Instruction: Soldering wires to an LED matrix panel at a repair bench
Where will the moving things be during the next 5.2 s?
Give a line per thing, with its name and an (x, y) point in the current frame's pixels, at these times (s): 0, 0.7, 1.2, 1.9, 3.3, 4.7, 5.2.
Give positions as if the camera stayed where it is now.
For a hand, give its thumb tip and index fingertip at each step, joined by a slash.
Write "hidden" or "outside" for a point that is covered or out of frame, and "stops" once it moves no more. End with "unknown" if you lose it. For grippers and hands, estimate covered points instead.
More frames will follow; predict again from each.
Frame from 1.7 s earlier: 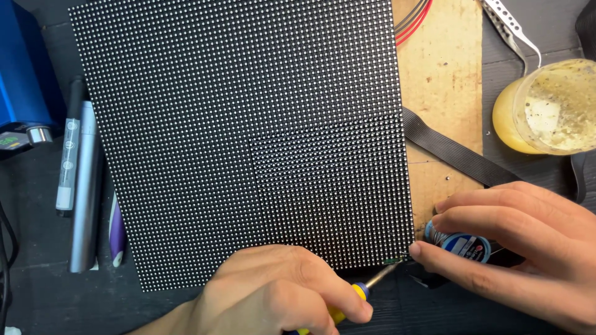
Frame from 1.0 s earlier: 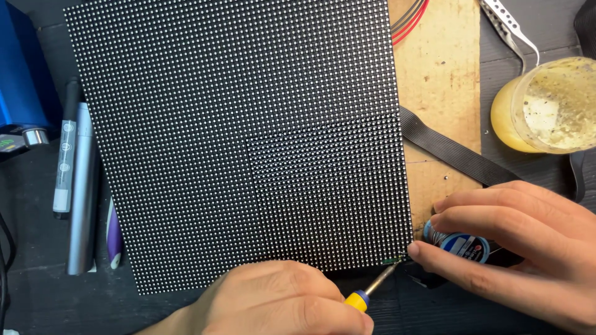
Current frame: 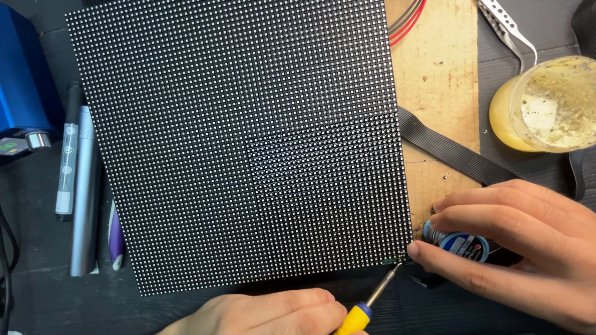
yellow and blue soldering iron: (360, 308) (361, 310) (361, 310) (360, 308) (384, 306) (370, 298) (376, 318)
black LED matrix panel: (247, 139) (247, 139) (247, 139) (247, 139) (245, 134) (245, 143) (277, 133)
blue solder wire spool: (456, 244) (456, 243) (456, 243) (457, 243) (472, 190) (472, 190) hidden
right hand: (455, 262)/(408, 247) (454, 263)/(407, 248) (454, 263)/(407, 248) (449, 262)/(409, 246) (447, 259)/(410, 231) (458, 259)/(402, 228) (456, 256)/(419, 234)

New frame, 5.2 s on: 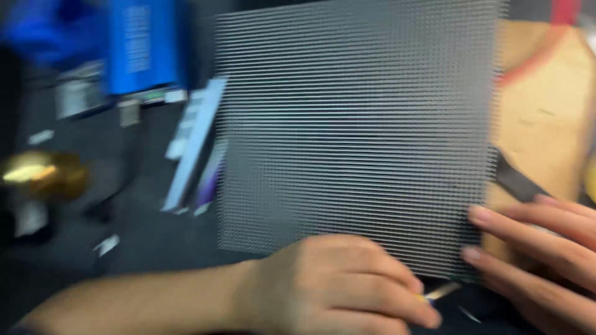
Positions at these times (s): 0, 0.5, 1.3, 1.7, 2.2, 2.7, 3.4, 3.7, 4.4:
yellow and blue soldering iron: (428, 299) (380, 334) (407, 297) (409, 293) stops
black LED matrix panel: (349, 135) (339, 135) (321, 135) stops
left hand: (398, 330)/(421, 319) outside (374, 318)/(408, 317) (377, 311)/(410, 313) (383, 312)/(413, 310) stops

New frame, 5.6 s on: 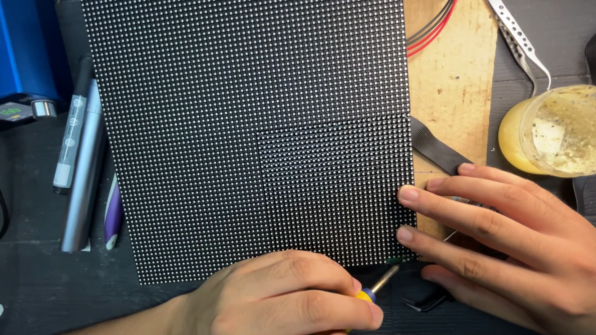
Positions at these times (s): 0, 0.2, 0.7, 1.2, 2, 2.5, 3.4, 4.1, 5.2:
yellow and blue soldering iron: (366, 296) (365, 296) (363, 296) (361, 294) (363, 286) (363, 281) (381, 303) (390, 313) (375, 282)
left hand: (343, 328)/(372, 312) (344, 329)/(369, 316) (336, 328)/(366, 317) (337, 327)/(368, 315) (339, 328)/(355, 322) (337, 329)/(340, 325) outside/(367, 329) outside (342, 334)/(334, 317)
right hand: (428, 269)/(402, 232) (427, 270)/(402, 233) (428, 269)/(402, 232) (428, 269)/(402, 232) (428, 266)/(402, 231) (430, 269)/(402, 231) (422, 283)/(409, 272) (424, 293)/(408, 265) (434, 260)/(420, 253)

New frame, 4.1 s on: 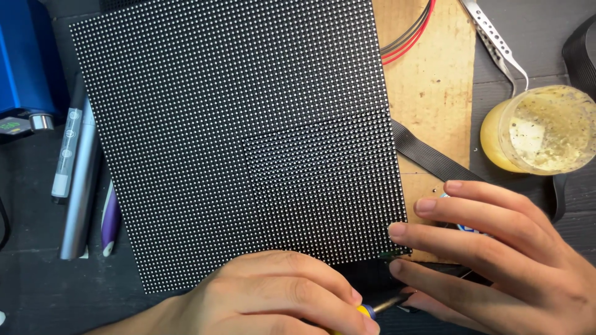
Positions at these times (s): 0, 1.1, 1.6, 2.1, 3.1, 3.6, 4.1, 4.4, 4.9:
yellow and blue soldering iron: (365, 312) (353, 282) (358, 281) (355, 276) (354, 276) (350, 274) (353, 286) (354, 289) (354, 294)
left hand: outside/(347, 334) (320, 332)/(313, 316) (323, 334)/(319, 318) (324, 333)/(316, 306) (323, 329)/(315, 306) (322, 315)/(305, 300) (320, 314)/(357, 302) (313, 327)/(357, 304) (320, 330)/(359, 312)
right hand: (405, 292)/(389, 266) (415, 260)/(403, 254) (416, 267)/(404, 257) (414, 266)/(402, 256) (413, 264)/(401, 257) (414, 266)/(401, 257) (411, 262)/(397, 255) stops

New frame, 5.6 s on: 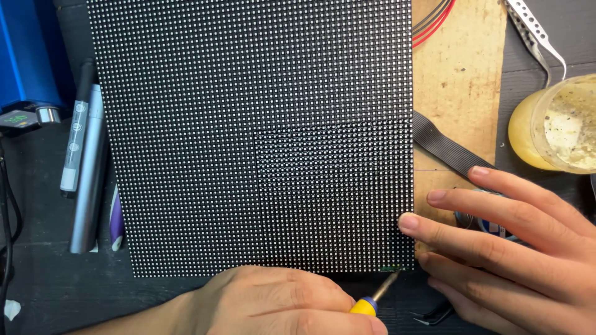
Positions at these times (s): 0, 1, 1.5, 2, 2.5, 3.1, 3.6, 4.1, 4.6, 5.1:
yellow and blue soldering iron: (365, 307) (368, 309) (368, 309) (366, 304) (366, 293) (366, 285) (365, 288) (367, 288) (367, 290) (367, 297)
left hand: outside/(369, 322) outside/(373, 325) outside/(373, 325) outside/(371, 323) (324, 330)/(363, 317) (328, 334)/(323, 324) outside/(317, 328) outside/(320, 329) outside/(321, 329) outside/(342, 328)

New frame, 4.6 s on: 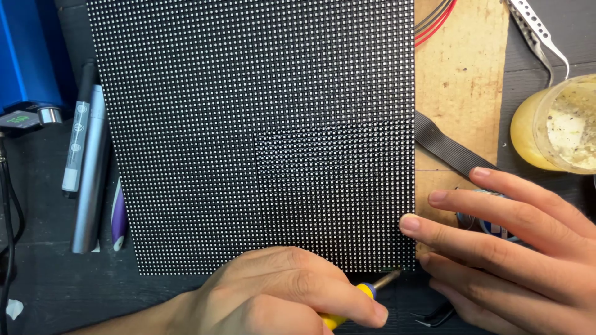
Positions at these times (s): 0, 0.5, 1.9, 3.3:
yellow and blue soldering iron: (365, 291) (365, 299) (361, 293) (384, 333)
left hand: outside/(319, 330) outside/(340, 330) outside/(314, 332) outside
right hand: (429, 268)/(411, 257) (429, 271)/(409, 257) (429, 271)/(408, 257) (424, 321)/(414, 286)

